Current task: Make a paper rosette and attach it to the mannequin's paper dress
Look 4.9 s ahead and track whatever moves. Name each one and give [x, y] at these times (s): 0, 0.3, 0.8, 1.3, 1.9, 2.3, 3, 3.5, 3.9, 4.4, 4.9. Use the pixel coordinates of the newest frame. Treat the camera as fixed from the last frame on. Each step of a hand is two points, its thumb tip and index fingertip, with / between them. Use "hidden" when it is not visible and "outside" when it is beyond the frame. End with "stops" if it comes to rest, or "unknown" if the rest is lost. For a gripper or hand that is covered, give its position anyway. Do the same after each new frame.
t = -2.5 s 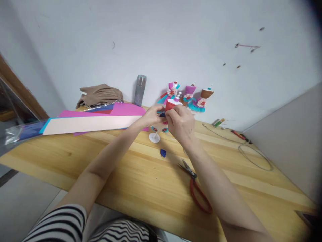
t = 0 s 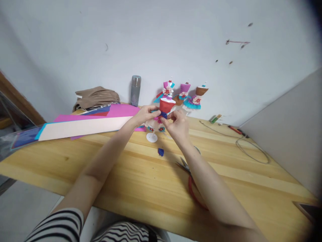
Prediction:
left hand: [163, 113]/[164, 112] [162, 116]/[163, 113] [162, 115]/[163, 113] [162, 118]/[164, 110] [161, 118]/[164, 110] [152, 106]/[153, 105] [149, 131]/[149, 128] [149, 128]/[150, 127] stops
right hand: [163, 118]/[168, 121] [163, 116]/[168, 120] [165, 120]/[168, 124] [159, 120]/[165, 127] [166, 122]/[173, 131] [170, 145]/[170, 147] [163, 136]/[165, 138] [155, 136]/[153, 135] [149, 136]/[149, 136] [152, 134]/[150, 131] [157, 136]/[156, 137]

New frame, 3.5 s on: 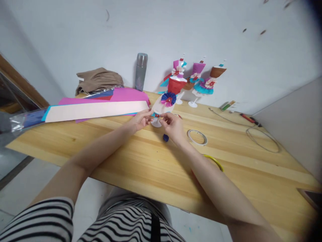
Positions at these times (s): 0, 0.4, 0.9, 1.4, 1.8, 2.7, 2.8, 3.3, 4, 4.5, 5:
mini mannequin in red and cream paper dress with blue rosette: [168, 99] [169, 99] [169, 100] [168, 99] [167, 100] [171, 94] [171, 96] [170, 100] stops
left hand: [155, 112]/[155, 111] [154, 113]/[154, 111] [152, 111]/[152, 112] [154, 110]/[153, 111] [151, 108]/[151, 108] [146, 100]/[147, 105] [149, 92]/[148, 95] [169, 83]/[175, 80] [169, 79]/[172, 81] [169, 81]/[172, 81] [170, 81]/[172, 84]
right hand: [160, 121]/[158, 119] [154, 120]/[154, 121] [158, 119]/[155, 116] [163, 120]/[161, 121] [176, 95]/[179, 88] [175, 81]/[176, 80] [175, 82]/[176, 81] [176, 87]/[174, 84] [178, 88]/[175, 84] stops

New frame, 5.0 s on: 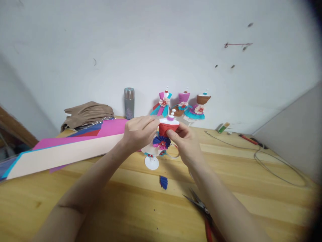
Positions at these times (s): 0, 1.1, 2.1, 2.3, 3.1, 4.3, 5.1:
left hand: [155, 124]/[158, 126] [158, 122]/[161, 124] [164, 123]/[165, 125] [164, 122]/[164, 125] [165, 125]/[163, 124] [164, 122]/[164, 126] [167, 123]/[161, 125]
right hand: [165, 131]/[164, 123] [178, 125]/[174, 121] [173, 136]/[172, 124] [176, 133]/[172, 124] [177, 127]/[175, 126] [178, 125]/[175, 128] [174, 126]/[175, 127]

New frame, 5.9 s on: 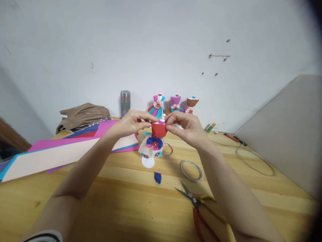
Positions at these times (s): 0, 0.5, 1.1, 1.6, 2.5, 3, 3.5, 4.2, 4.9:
mini mannequin in red and cream paper dress with blue rosette: [154, 142] [154, 143] [154, 142] [153, 138] [150, 144] [151, 147] [153, 149] [154, 152] [153, 153]
left hand: [151, 126]/[158, 124] [152, 126]/[156, 126] [152, 125]/[157, 122] [161, 138]/[150, 108] [155, 138]/[154, 109] [157, 139]/[154, 110] [162, 143]/[157, 112] [156, 139]/[161, 126] [155, 132]/[160, 132]
right hand: [165, 126]/[168, 129] [166, 128]/[168, 129] [169, 129]/[166, 124] [162, 129]/[162, 126] [159, 132]/[158, 133] [158, 133]/[161, 136] [163, 135]/[167, 137] [163, 141]/[168, 141] [165, 140]/[166, 145]

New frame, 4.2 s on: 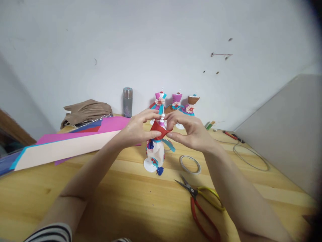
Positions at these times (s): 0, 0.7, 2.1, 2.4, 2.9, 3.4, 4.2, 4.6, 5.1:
mini mannequin in red and cream paper dress with blue rosette: [156, 144] [156, 145] [158, 148] [158, 148] [159, 148] stops
left hand: [159, 133]/[163, 121] [158, 126]/[162, 126] [171, 133]/[173, 133] [164, 134]/[164, 142] [163, 134]/[159, 137] [161, 137]/[161, 137] [166, 130]/[166, 135] [171, 133]/[168, 137] [169, 130]/[170, 133]
right hand: [165, 134]/[170, 134] [167, 133]/[168, 137] [169, 136]/[166, 141] [169, 136]/[166, 142] [171, 136]/[170, 142] [171, 143]/[172, 146] [175, 138]/[173, 139] [177, 134]/[176, 137] [177, 133]/[176, 136]

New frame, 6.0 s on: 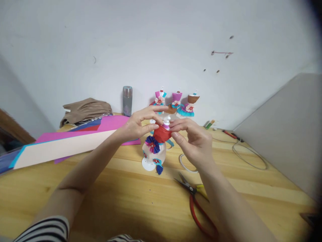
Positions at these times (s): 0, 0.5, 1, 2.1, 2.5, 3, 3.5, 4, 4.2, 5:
mini mannequin in red and cream paper dress with blue rosette: [156, 144] [156, 146] [160, 149] [160, 151] [160, 151] [161, 152] [159, 151] [156, 154] [158, 155] [159, 156]
left hand: [158, 126]/[161, 127] [160, 125]/[159, 129] [161, 136]/[163, 125] [164, 136]/[170, 135] [165, 135]/[165, 139] [170, 138]/[166, 140] [162, 135]/[160, 139] [164, 143]/[162, 144] [165, 140]/[164, 146] [165, 145]/[161, 150]
right hand: [172, 132]/[171, 135] [171, 129]/[172, 132] [177, 129]/[178, 128] [173, 137]/[172, 140] [174, 138]/[171, 140] [174, 139]/[175, 143] [174, 142]/[170, 129] [172, 142]/[170, 133] [176, 138]/[172, 134] [172, 145]/[171, 147]

